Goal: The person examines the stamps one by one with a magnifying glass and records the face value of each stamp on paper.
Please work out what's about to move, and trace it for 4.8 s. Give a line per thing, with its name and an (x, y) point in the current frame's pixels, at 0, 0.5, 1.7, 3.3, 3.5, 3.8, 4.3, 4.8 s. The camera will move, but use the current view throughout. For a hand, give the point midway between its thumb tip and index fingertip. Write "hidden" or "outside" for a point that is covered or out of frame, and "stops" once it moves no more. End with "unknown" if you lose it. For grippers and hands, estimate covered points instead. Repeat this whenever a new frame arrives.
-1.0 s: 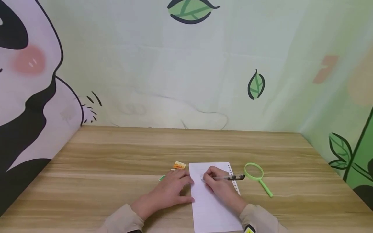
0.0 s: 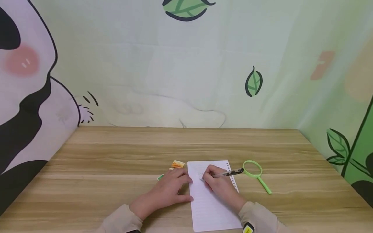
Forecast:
right hand: (201, 173) (202, 172) (205, 172) (206, 171) stops

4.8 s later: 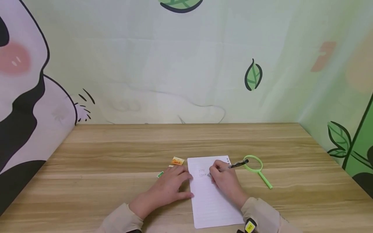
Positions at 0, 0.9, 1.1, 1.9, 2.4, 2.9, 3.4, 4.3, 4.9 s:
black and clear pen: (228, 168) (236, 162) (238, 162) (230, 170) (236, 175) (245, 173) (248, 183) (248, 190) (249, 190)
right hand: (208, 167) (213, 159) (215, 158) (226, 155) (231, 151) (234, 147) (235, 156) (233, 166) (235, 164)

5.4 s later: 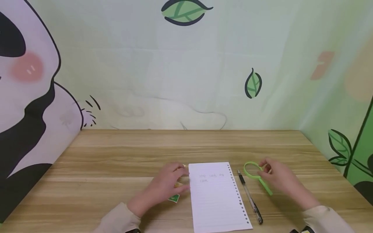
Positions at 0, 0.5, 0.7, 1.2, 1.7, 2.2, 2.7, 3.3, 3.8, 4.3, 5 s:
green magnifying glass: (258, 177) (258, 177) (258, 177) (259, 178) (258, 178) (255, 165) (229, 157) (203, 159) (195, 167) (193, 170) (194, 170)
left hand: (187, 176) (179, 165) (178, 162) stops
right hand: (250, 166) (258, 175) (258, 177) (257, 181) (257, 182) (254, 171) (232, 160) (208, 161) (201, 166) stops

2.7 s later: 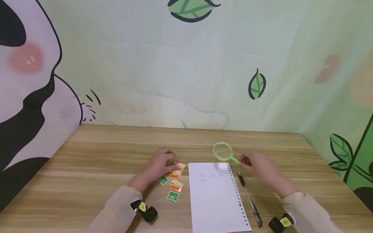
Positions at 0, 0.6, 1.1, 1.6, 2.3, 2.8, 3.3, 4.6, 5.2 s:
green magnifying glass: (231, 158) (204, 159) (196, 166) (194, 169) (194, 170) (205, 163) (227, 158) (263, 178) (263, 180)
left hand: (178, 162) (178, 162) (176, 161) (176, 160) (176, 160) (179, 158) (190, 166) (194, 192) (194, 192)
right hand: (233, 161) (209, 161) (202, 166) (201, 167) (201, 168) (210, 165) (229, 162) (260, 183) (260, 182)

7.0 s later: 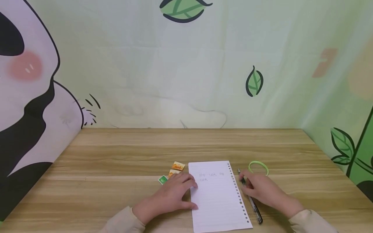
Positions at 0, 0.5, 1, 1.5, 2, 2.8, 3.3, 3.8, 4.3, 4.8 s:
black and clear pen: (249, 195) (251, 191) (245, 184) (241, 174) (245, 165) (236, 169) (236, 177) (239, 174) stops
right hand: (234, 178) (235, 175) (236, 169) (230, 166) (223, 157) (211, 164) (209, 171) (211, 170) (214, 170) (215, 171)

